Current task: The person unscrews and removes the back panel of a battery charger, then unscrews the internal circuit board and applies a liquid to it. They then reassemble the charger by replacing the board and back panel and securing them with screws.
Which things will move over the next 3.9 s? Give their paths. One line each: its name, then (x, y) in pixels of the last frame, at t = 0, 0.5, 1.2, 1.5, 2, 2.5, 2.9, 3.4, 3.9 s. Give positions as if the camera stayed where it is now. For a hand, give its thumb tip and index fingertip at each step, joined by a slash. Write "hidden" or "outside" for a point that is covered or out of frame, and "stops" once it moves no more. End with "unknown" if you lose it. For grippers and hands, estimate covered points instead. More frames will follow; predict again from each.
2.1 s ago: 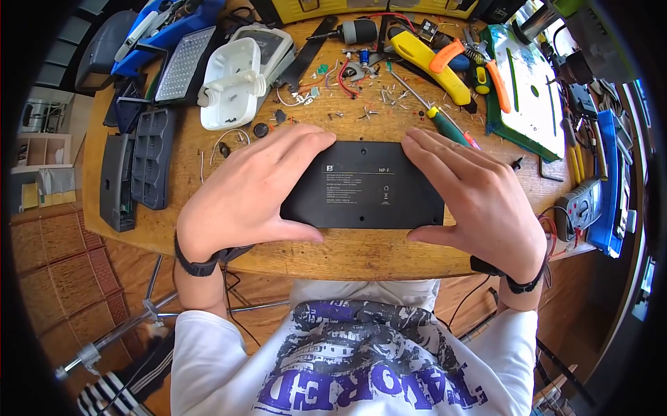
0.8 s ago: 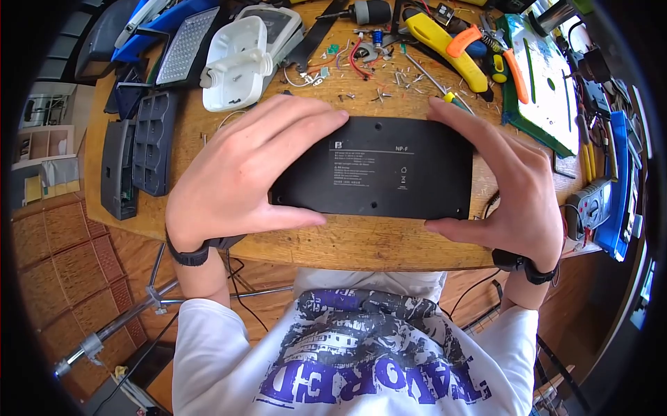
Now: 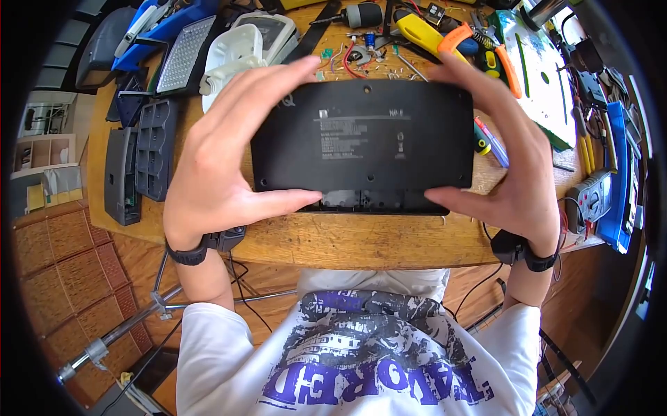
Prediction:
black charger back panel: (365, 135) (353, 68) (367, 168) stops
left hand: (303, 190)/(310, 61) (287, 155)/(268, 44) (310, 214)/(336, 108) (306, 219)/(332, 115) (302, 216)/(328, 102) (299, 215)/(335, 103) (302, 214)/(332, 127) (304, 218)/(333, 138) (302, 216)/(333, 139)
right hand: (440, 186)/(444, 63) (483, 115)/(490, 41) (428, 227)/(414, 112) (431, 222)/(415, 119) (431, 219)/(416, 114) (430, 218)/(409, 118) (433, 222)/(412, 115) (444, 199)/(429, 122) (446, 196)/(429, 124)

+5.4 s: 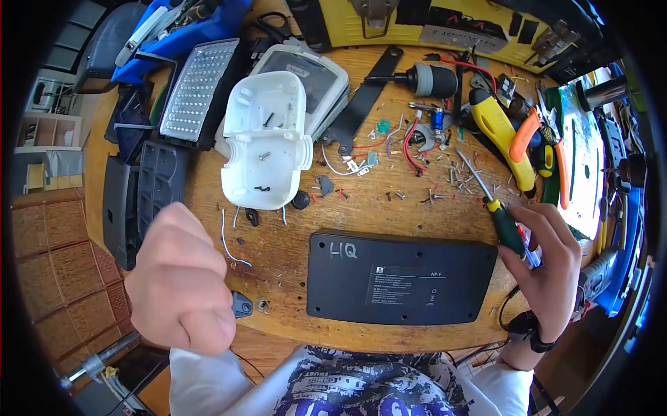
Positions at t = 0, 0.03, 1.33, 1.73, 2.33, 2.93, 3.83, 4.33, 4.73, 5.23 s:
green and yellow screwdriver: (501, 220) (501, 220) (577, 203) (595, 208) (599, 211) (578, 216) (562, 285) (503, 363) (493, 357) (462, 370)
small silver screw: hidden hidden hidden hidden hidden hidden (406, 322) (406, 322) (421, 302) (414, 306)
left hand: (228, 288)/(219, 296) (221, 283)/(214, 284) (296, 254)/(307, 216) (436, 219)/(454, 198) (442, 167)/(444, 160) (396, 320)/(407, 317) (377, 324)/(426, 260) (392, 292)/(433, 218) (395, 290)/(428, 218) (394, 286)/(425, 217)
right hand: (507, 247)/(518, 215) (507, 248)/(518, 216) (580, 231)/(586, 211) (606, 230)/(604, 214) (611, 243)/(612, 211) (594, 248)/(596, 214) (585, 306)/(591, 247) (514, 402)/(548, 302) (499, 391)/(542, 301) (476, 400)/(526, 314)

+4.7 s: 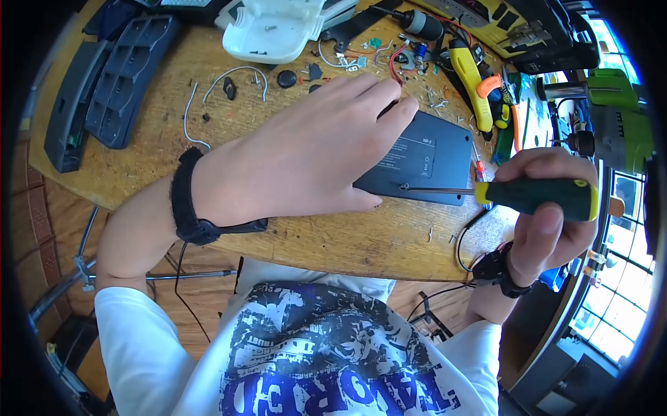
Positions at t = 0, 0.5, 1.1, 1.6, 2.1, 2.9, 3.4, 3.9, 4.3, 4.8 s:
green and yellow screwdriver: (511, 194) (493, 200) (484, 218) (489, 212) (490, 222) (490, 212) (484, 209) (477, 222) (482, 238) (490, 204)
left hand: (369, 187)/(417, 101) (367, 185)/(414, 102) (363, 185)/(413, 104) (364, 185)/(409, 103) (367, 183)/(408, 105) (366, 182)/(415, 101) (364, 184)/(413, 103) (367, 191)/(413, 104) (366, 195)/(410, 102) (504, 245)/(547, 116)
right hand: (536, 214)/(531, 156) (513, 242)/(531, 132) (468, 254)/(514, 191) (493, 256)/(522, 190) (540, 240)/(524, 186) (491, 238)/(511, 199) (473, 240)/(503, 214) (451, 258)/(499, 222) (379, 253)/(450, 201) (445, 260)/(457, 186)

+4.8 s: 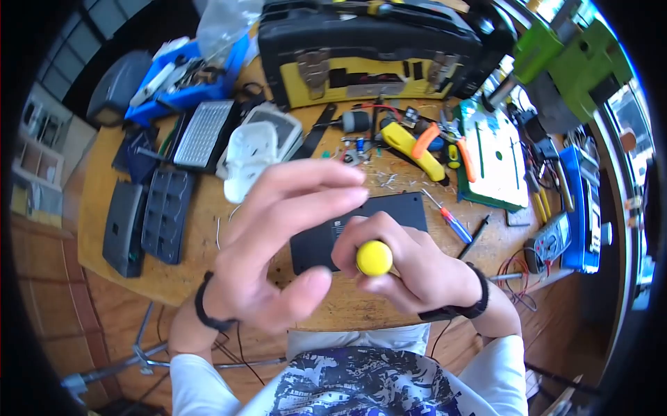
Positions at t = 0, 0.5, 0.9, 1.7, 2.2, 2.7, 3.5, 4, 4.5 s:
green and yellow screwdriver: (373, 258) (369, 303) (349, 239) (379, 245) (372, 246) (381, 237) (338, 163) (339, 174) (333, 184)
left hand: (339, 282)/(359, 201) (494, 314)/(477, 296) (476, 263)/(456, 189) (399, 263)/(439, 227) (399, 270)/(424, 232) (402, 278)/(411, 235) (328, 165)/(321, 137) (306, 180)/(313, 166) (301, 184)/(307, 175)
right hand: (350, 298)/(341, 257) (382, 291)/(375, 272) (368, 283)/(382, 250) (372, 274)/(376, 244) (373, 276)/(373, 252) (376, 267)/(375, 250) (379, 217)/(380, 196) (401, 179)/(402, 169) (426, 167)/(431, 157)

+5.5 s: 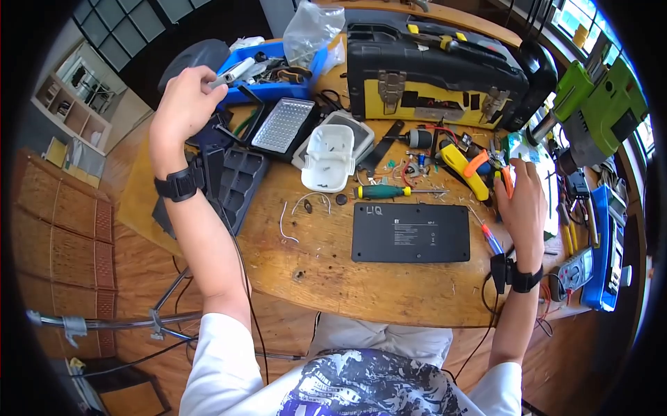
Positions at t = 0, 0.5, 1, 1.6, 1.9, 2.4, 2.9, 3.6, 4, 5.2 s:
black and orange diagonal cutters: (288, 75) (303, 73) (364, 72) (481, 202) (446, 197) (432, 168) (430, 176) (293, 76) (290, 77) (300, 97)
yellow and black combination pliers: (445, 42) (445, 42) (445, 42) (445, 42) (445, 42) (445, 42) (445, 42) (445, 42) (450, 43) (471, 204)
left hand: (228, 89)/(220, 78) (306, 81)/(312, 67) (350, 114)/(365, 88) (434, 227)/(441, 189) (444, 236)/(444, 192) (422, 245)/(426, 211) (418, 246)/(421, 193) (296, 72)/(310, 81) (292, 62)/(302, 84) (455, 255)/(458, 226)
right hand: (502, 180)/(513, 163) (494, 177)/(501, 164) (471, 180)/(456, 170) (472, 219)/(452, 209) (446, 218)/(433, 219) (433, 191)/(439, 196) (427, 196)/(418, 178) (482, 64)/(488, 40) (461, 61)/(474, 38) (466, 233)/(445, 216)

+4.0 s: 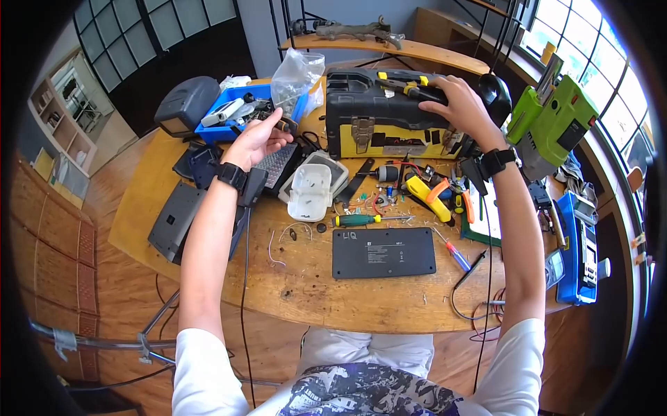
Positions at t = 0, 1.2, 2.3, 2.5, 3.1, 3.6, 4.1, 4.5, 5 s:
black and orange diagonal cutters: (277, 121) (291, 145) hidden hidden hidden hidden hidden hidden hidden
yellow and black combination pliers: (413, 88) (425, 222) (427, 272) (426, 273) (429, 278) (429, 280) (430, 279) (429, 278) (425, 273)
left hand: (279, 108)/(287, 127) (414, 261)/(417, 240) (361, 205)/(370, 195) (368, 216)/(372, 198) (377, 257)/(379, 214) (362, 279)/(385, 224) (361, 275)/(384, 223) (360, 272)/(382, 222) (357, 272)/(381, 223)
right hand: (421, 103)/(434, 81) (424, 244)/(407, 234) (462, 288)/(448, 244) (459, 281)/(449, 249) (454, 278)/(455, 258) (452, 287)/(450, 272) (451, 286)/(447, 272) (450, 289)/(448, 271) (449, 289)/(443, 260)

